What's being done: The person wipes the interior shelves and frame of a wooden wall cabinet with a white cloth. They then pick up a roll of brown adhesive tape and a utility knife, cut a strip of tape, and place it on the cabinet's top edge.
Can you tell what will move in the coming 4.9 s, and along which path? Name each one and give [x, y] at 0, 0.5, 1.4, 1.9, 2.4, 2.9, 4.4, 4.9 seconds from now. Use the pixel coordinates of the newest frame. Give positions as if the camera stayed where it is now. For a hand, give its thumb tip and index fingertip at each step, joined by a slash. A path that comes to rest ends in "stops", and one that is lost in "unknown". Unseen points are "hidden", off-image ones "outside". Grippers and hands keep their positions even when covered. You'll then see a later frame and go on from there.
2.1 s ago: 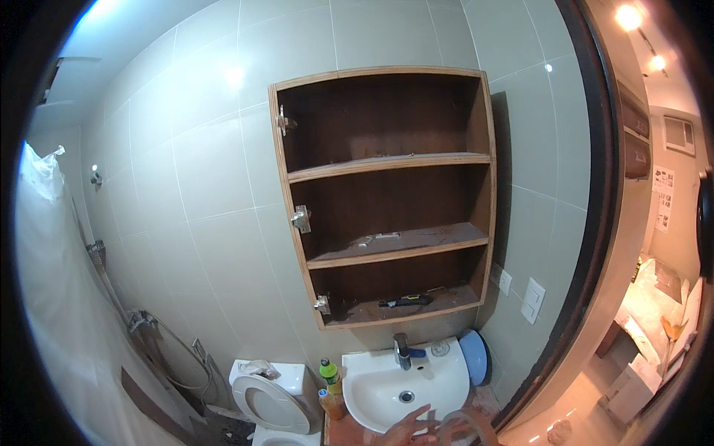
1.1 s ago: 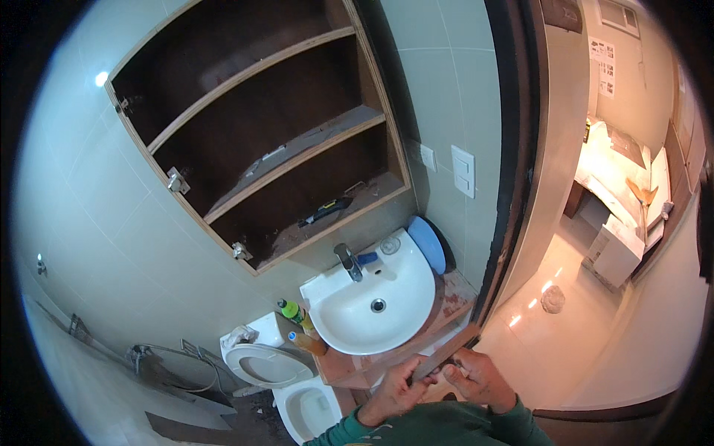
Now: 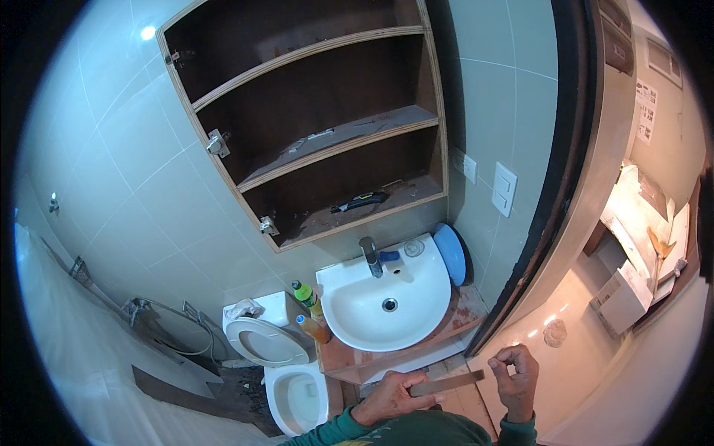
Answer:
roll of brown wood-grain tape: [446, 384] [443, 380] [451, 365] [454, 364] [382, 366] [341, 336] [377, 252] [359, 156]
left hand: [441, 399]/[433, 394] [436, 380]/[436, 351] [335, 348]/[340, 337] [304, 360]/[306, 339] [229, 299]/[231, 280] [195, 254]/[197, 220] [250, 111]/[243, 91] outside
right hand: [499, 356]/[497, 361] [465, 384]/[470, 381] [526, 360]/[513, 368] [504, 358]/[507, 359] [479, 394]/[479, 384] [469, 394]/[462, 368] [457, 351]/[454, 360] [434, 358]/[422, 337]

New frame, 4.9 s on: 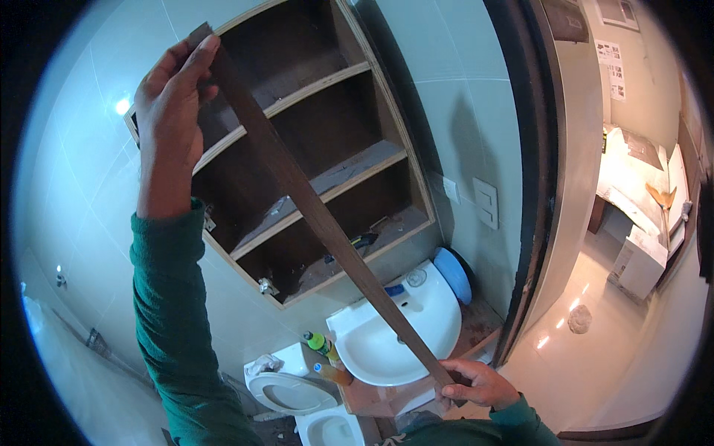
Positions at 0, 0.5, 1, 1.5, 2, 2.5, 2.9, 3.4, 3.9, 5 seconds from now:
roll of brown wood-grain tape: [321, 221] [306, 192] [294, 209] [307, 193] [273, 217] [213, 260] [254, 230] [277, 199] [249, 240] [304, 181]
left hand: [210, 45]/[205, 43] [190, 36]/[189, 32] [181, 53]/[176, 42] [207, 31]/[197, 26] [170, 67]/[155, 63] [95, 123]/[82, 118] [138, 102]/[132, 105] [190, 85]/[175, 68] [138, 130]/[120, 119] [218, 93]/[195, 72]
right hand: [447, 386]/[433, 367] [439, 341]/[434, 336] [449, 337]/[444, 334] [430, 337]/[426, 339] [403, 337]/[396, 343] [376, 343]/[370, 345] [390, 363]/[384, 360] [400, 343]/[400, 354] [390, 350]/[392, 358] [419, 318]/[410, 329]

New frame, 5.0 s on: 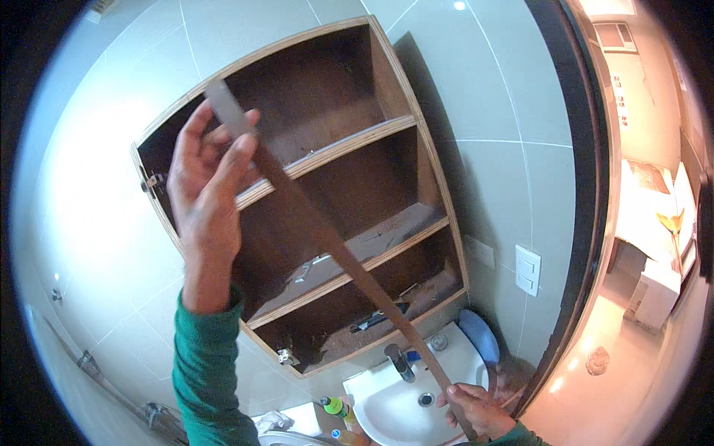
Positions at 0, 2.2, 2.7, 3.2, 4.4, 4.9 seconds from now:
roll of brown wood-grain tape: [344, 256] [446, 236] [447, 233] [440, 172] [432, 189] [438, 228]
right hand: [453, 389]/[441, 399] [471, 299]/[463, 304] [473, 298]/[463, 303] [475, 308]/[469, 312] [467, 297]/[457, 304] [486, 321]/[477, 325]

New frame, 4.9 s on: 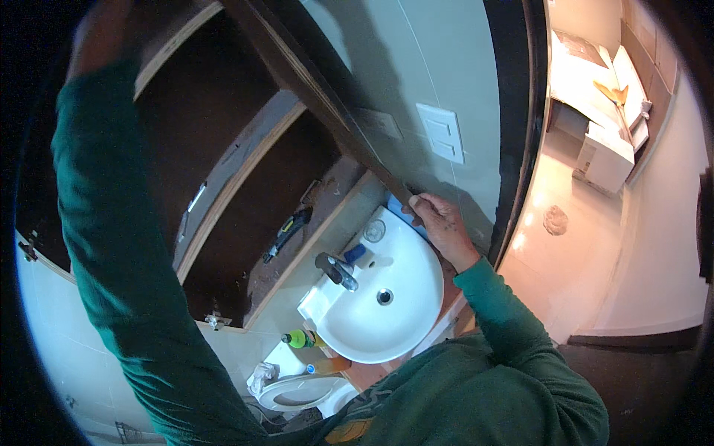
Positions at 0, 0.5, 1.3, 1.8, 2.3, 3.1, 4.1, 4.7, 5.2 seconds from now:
roll of brown wood-grain tape: [324, 106] [397, 304] [362, 354] [377, 411] [396, 410] [333, 430] [550, 370] [635, 201] [606, 95]
black and yellow utility knife: [288, 233] [288, 233] [288, 233] [288, 233] [288, 233] [281, 240] [676, 259] [669, 224] [645, 150]
right hand: [415, 201]/[407, 207] [429, 319]/[428, 314] [457, 409]/[449, 407] [391, 413]/[404, 405] [329, 402]/[366, 394] [297, 231]/[292, 218] [679, 272]/[677, 248] [675, 221]/[670, 213] [648, 148]/[646, 149]

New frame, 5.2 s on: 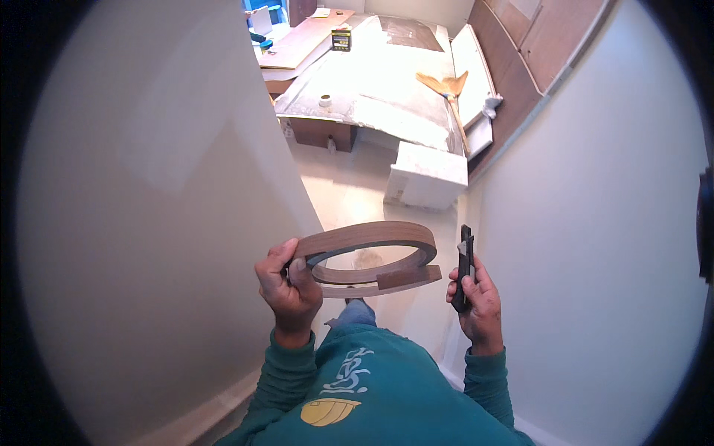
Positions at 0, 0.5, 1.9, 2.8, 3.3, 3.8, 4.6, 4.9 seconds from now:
roll of brown wood-grain tape: [368, 240] [394, 114] [379, 101] [436, 146] [421, 149] [399, 193] outside outside
black and yellow utility knife: [464, 268] [453, 159] [413, 94] [401, 129] [410, 141] [396, 163] [374, 438] outside
left hand: [300, 264]/[289, 248] [358, 120]/[347, 110] [371, 125]/[359, 120] [430, 182]/[428, 179] [415, 179]/[402, 180] [418, 235]/[415, 244] outside outside
right hand: [468, 278]/[470, 254] [446, 159]/[444, 161] [404, 92]/[407, 96] [383, 129]/[386, 134] [402, 144]/[404, 151] [407, 153]/[379, 170] [417, 430]/outside outside

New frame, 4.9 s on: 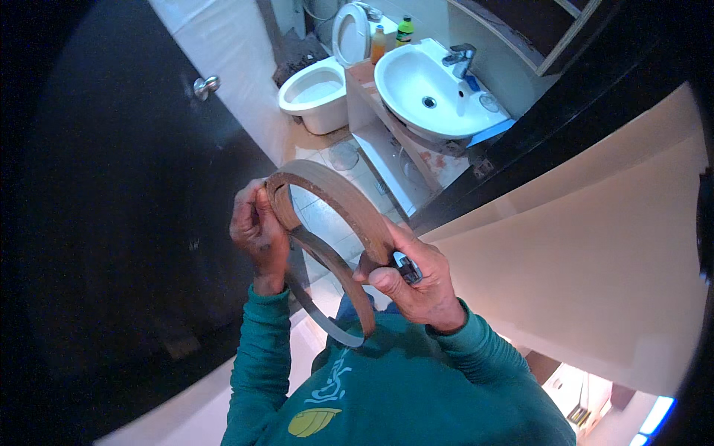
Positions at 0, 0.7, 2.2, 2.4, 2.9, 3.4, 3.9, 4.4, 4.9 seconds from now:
roll of brown wood-grain tape: [332, 195] [393, 102] [364, 65] [357, 87] [327, 120] [320, 115] [358, 121] [408, 144] [413, 164]
black and yellow utility knife: [406, 268] [440, 113] [391, 74] [392, 98] [348, 135] [332, 116] [361, 101] [376, 178] [379, 197]
left hand: [261, 191]/[265, 184] [341, 94]/[348, 86] [340, 44]/[345, 43] [337, 57]/[343, 59] [313, 85]/[313, 88] [331, 87]/[334, 90] [336, 112]/[336, 113] [335, 95]/[332, 99] [336, 84]/[332, 86]
right hand: [372, 282]/[372, 217] [440, 90]/[442, 94] [390, 61]/[396, 75] [389, 90]/[385, 100] [343, 125]/[345, 134] [320, 105]/[324, 118] [352, 96]/[364, 102] [410, 175]/[408, 182] [403, 196]/[413, 204]

